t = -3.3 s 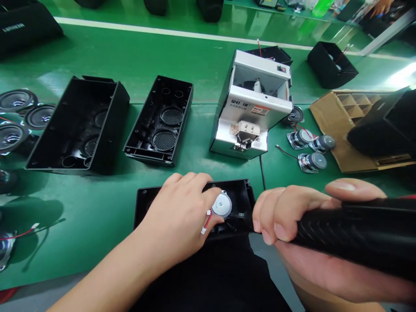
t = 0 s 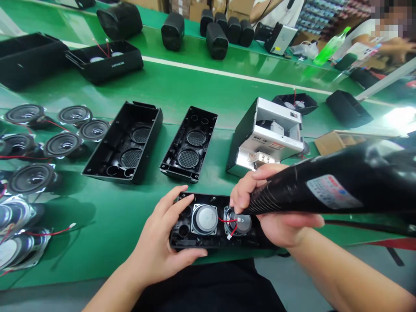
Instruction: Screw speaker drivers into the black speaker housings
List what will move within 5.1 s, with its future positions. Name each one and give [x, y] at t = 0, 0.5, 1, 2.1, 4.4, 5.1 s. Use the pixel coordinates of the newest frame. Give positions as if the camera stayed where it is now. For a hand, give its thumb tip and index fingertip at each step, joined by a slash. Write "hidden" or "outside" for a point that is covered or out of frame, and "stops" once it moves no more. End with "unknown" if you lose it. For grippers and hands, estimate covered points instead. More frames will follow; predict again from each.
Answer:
black electric screwdriver: [332, 182] [337, 179] hidden [403, 98] outside outside
black speaker housing with two drivers: [222, 222] [223, 223] [220, 224] [221, 221] [225, 225] [235, 220]
right hand: [314, 231]/[255, 174] [305, 223]/[257, 162] unknown

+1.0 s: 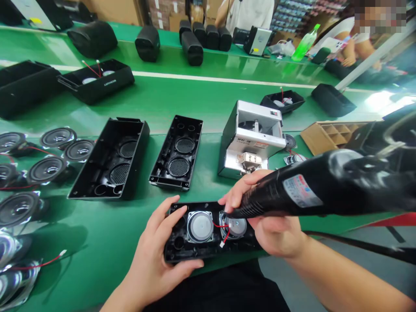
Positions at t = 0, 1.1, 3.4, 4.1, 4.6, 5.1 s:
black electric screwdriver: hidden [352, 99] outside [382, 93] [355, 110] [344, 174]
black speaker housing with two drivers: [216, 231] [217, 228] [221, 231] [228, 226] [228, 226] [228, 230]

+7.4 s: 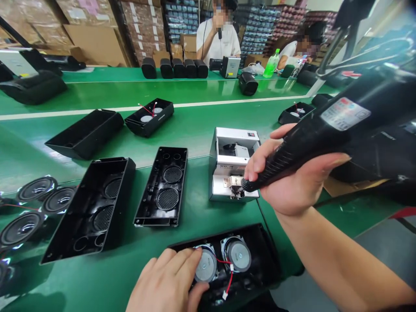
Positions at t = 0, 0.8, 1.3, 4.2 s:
black electric screwdriver: [325, 132] [320, 137] [318, 138] outside
right hand: [354, 149]/[275, 137] [365, 160]/[271, 133] [366, 158]/[271, 127] outside

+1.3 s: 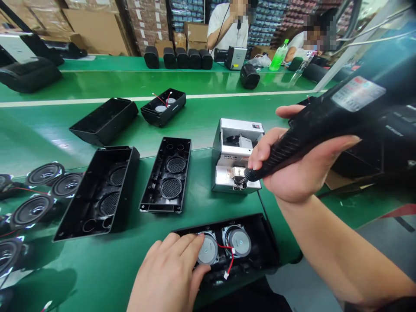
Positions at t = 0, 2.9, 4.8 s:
black electric screwdriver: [328, 119] outside hidden
left hand: [196, 259]/[203, 239] [204, 265]/[204, 245] [207, 266]/[204, 247]
right hand: [378, 135]/[279, 112] outside unknown

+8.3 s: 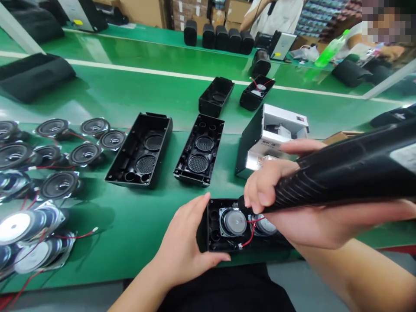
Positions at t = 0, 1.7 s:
black electric screwdriver: [348, 171] [266, 184]
black speaker housing with two drivers: [252, 225] [238, 226]
left hand: [231, 260]/[211, 196] [225, 247]/[208, 193]

